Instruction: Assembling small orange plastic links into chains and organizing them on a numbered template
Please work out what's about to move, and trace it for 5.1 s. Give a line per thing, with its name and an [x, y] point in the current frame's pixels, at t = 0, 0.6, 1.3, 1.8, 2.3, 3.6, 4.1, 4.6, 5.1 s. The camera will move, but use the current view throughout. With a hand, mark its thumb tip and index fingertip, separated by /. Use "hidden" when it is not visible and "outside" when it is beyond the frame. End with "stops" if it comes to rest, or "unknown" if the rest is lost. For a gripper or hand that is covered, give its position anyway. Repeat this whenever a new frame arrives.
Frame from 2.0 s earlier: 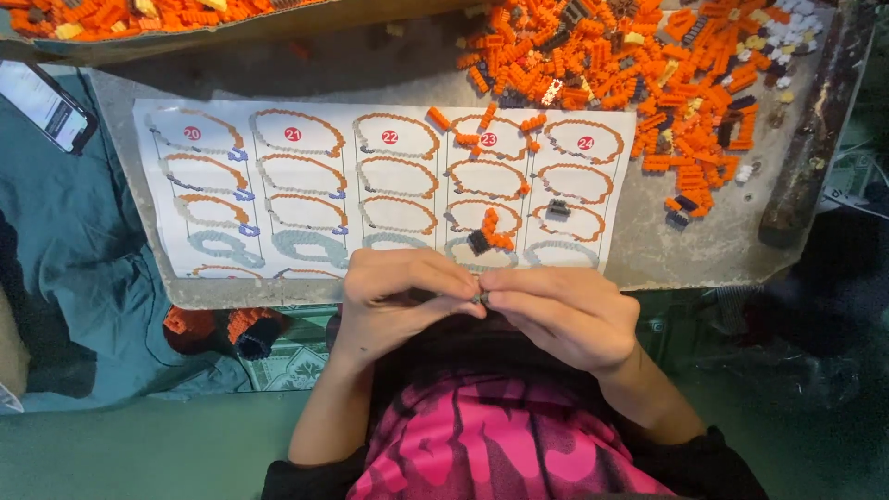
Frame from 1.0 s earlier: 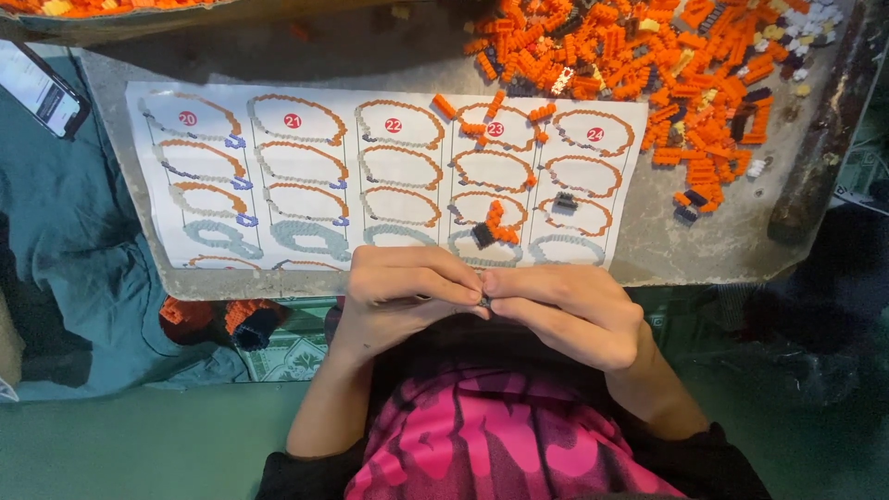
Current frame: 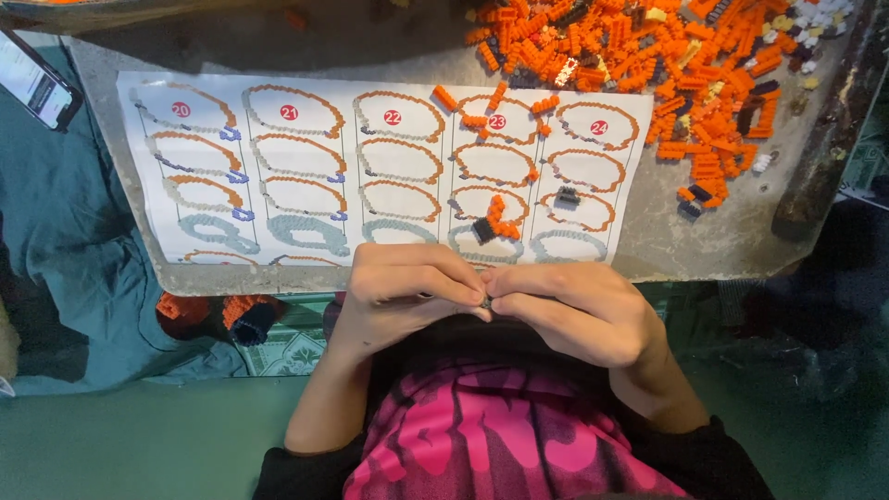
small gray brick piece: [488, 301] [488, 301] [488, 281] [488, 269] [494, 261] [482, 257] [518, 249] [561, 225] [544, 231]
left hand: [487, 305]/[480, 308] [489, 304]/[482, 307] [490, 282]/[494, 278] [480, 274]/[484, 265] [471, 259]/[478, 256] [475, 263]/[477, 256] [476, 250]/[479, 244] [504, 233]/[487, 204] [487, 249]/[481, 224]
right hand: [495, 289]/[488, 303] [491, 290]/[490, 303] [492, 272]/[491, 281] [487, 263]/[490, 273] [501, 261]/[507, 258] [494, 258]/[492, 253] [522, 247]/[514, 241] [568, 228]/[565, 210] [550, 226]/[548, 225]

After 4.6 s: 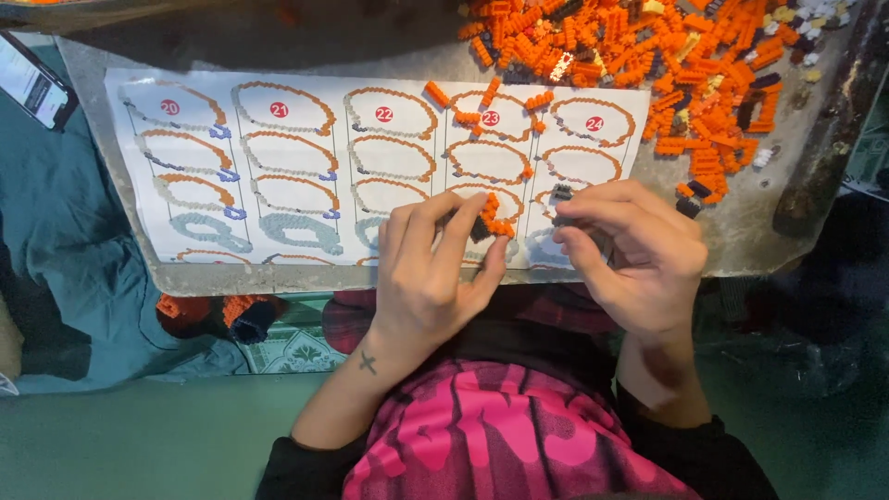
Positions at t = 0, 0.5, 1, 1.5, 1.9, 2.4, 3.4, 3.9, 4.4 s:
orange and black brick chain: [490, 221] [483, 235] [470, 255] [485, 261] [485, 260] [487, 261] [488, 258] [487, 268] [474, 258]
small gray brick piece: [558, 222] [541, 228] [532, 236] [505, 243] [503, 244] [504, 243] [502, 241] [490, 252] [476, 264]
left hand: [500, 230]/[483, 201] [484, 246]/[477, 221] [467, 265]/[463, 239] [483, 271]/[482, 257] [480, 272]/[482, 255] [484, 272]/[487, 252] [486, 271]/[489, 251] [488, 273]/[480, 270] [482, 269]/[465, 269]
right hand: [566, 225]/[563, 206] [548, 223]/[545, 223] [538, 233]/[537, 229] [518, 245]/[517, 234] [513, 246]/[514, 234] [514, 245]/[518, 233] [515, 243]/[517, 228] [492, 262]/[488, 261] [574, 174]/[566, 175]

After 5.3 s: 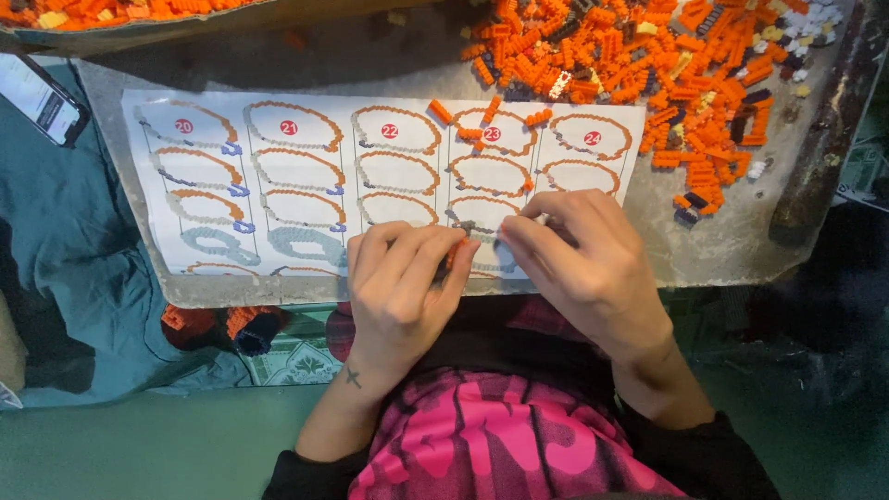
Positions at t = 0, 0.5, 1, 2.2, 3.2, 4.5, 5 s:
left hand: [469, 236]/[459, 238] [426, 248]/[451, 241] [454, 247]/[468, 234] [466, 241]/[464, 228] [469, 239]/[466, 232] [462, 239]/[464, 231] [457, 239]/[461, 232]
right hand: [508, 226]/[511, 223] [508, 230]/[511, 225] [513, 232]/[500, 229] [490, 233]/[483, 236] [488, 217]/[483, 233] [500, 162]/[492, 163] [474, 139]/[478, 135]

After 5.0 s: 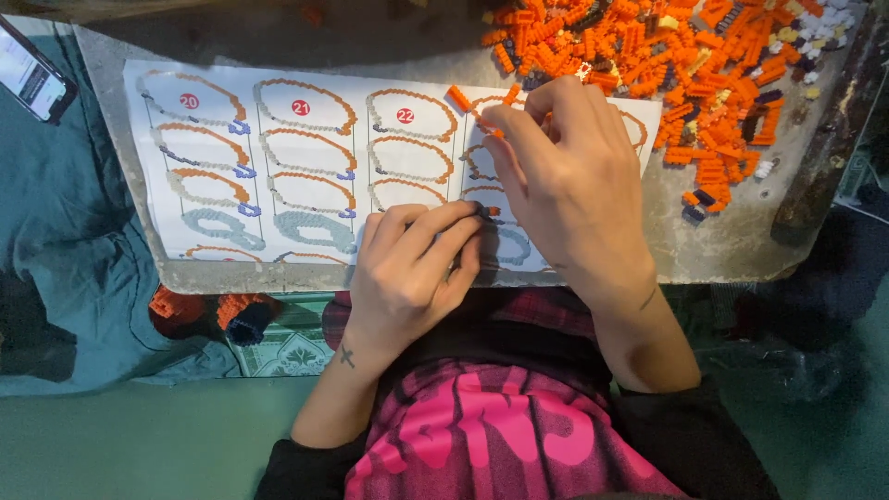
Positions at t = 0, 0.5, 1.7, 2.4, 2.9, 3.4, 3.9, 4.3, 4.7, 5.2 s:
orange and black brick chain: hidden hidden [452, 231] [451, 232] [450, 235] [456, 240] [462, 245] [480, 250] [479, 241] [483, 242]
orange ridged brick: [485, 121] [510, 138] [501, 228] [497, 230] [497, 229] [509, 224] [485, 197] [478, 190] [478, 190] [474, 197]
left hand: [470, 228]/[475, 221] [469, 231]/[476, 228] [488, 224]/[485, 222] [489, 225]/[486, 222] [487, 226]/[484, 225] [487, 227]/[482, 224] [470, 227]/[475, 217] [462, 230]/[477, 212] [461, 229]/[470, 223] [457, 214]/[463, 209]
right hand: [492, 125]/[498, 121] [516, 133]/[512, 133] [518, 235]/[516, 224] [516, 226]/[514, 228] [518, 216]/[525, 228] [520, 228]/[512, 226] [518, 236]/[510, 227] [500, 251]/[501, 243] [495, 251]/[500, 240] [508, 251]/[512, 243]

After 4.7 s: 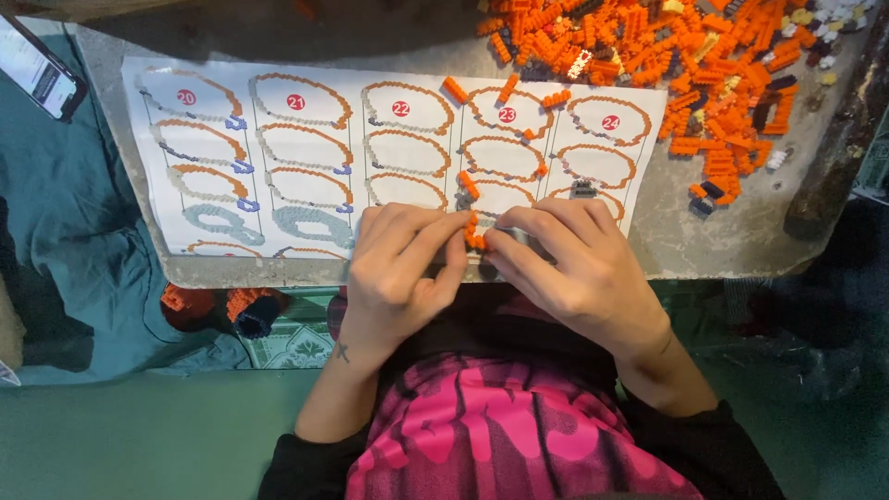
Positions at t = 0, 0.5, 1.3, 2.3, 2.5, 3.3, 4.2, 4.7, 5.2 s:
orange and black brick chain: [475, 236] [479, 237] [490, 247] [485, 252] [485, 252] [484, 256] [479, 246] stops
orange ridged brick: [468, 185] [468, 193] [473, 199] [480, 201] [480, 201] [486, 207] [494, 211] stops
orange ridged brick: [556, 99] [556, 99] [556, 99] hidden hidden [519, 181] [499, 193] [497, 191] [491, 191]
tiny orange brick: [542, 169] [542, 169] [542, 169] [542, 154] [541, 133] [555, 129] stops
left hand: [456, 224]/[465, 219] [452, 209]/[458, 205] [474, 215]/[472, 207] [471, 220]/[480, 211] [471, 220]/[480, 211] [474, 221]/[484, 212] [484, 229]/[490, 214] [484, 230]/[487, 217] [477, 228]/[486, 214]
right hand: [491, 247]/[496, 236] [505, 246]/[508, 239] [573, 121]/[566, 116] [532, 176]/[542, 178] [538, 157]/[543, 164] [528, 199]/[522, 191] [505, 209]/[507, 200] [513, 201]/[506, 201] [511, 217]/[505, 197]

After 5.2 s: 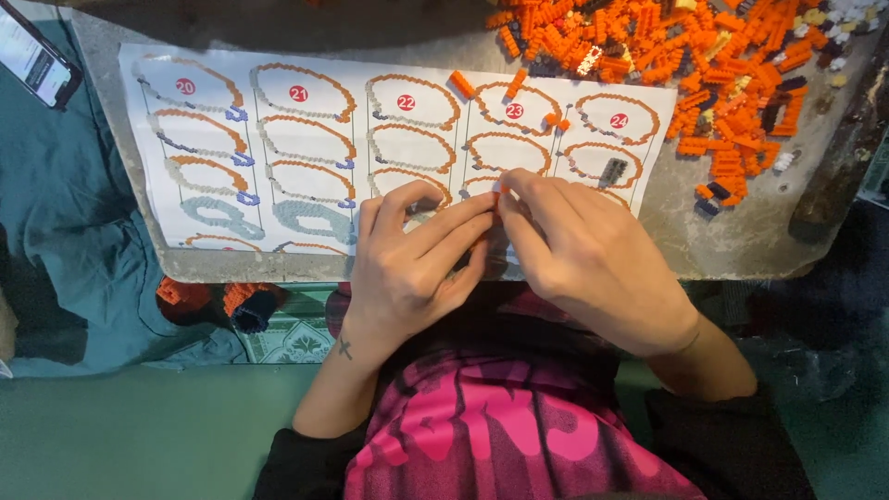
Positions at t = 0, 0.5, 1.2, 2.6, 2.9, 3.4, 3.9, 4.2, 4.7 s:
orange ridged brick: [517, 82] [517, 82] [517, 82] [517, 82] [517, 82] [512, 132] [516, 166] [518, 184] [525, 187]
right hand: [516, 214]/[511, 194] [516, 205]/[511, 192] [517, 208]/[518, 197] [511, 200]/[516, 198] [549, 109]/[516, 106] [528, 120]/[526, 133] [529, 209]/[522, 189] [530, 210]/[513, 193] [526, 206]/[525, 192]

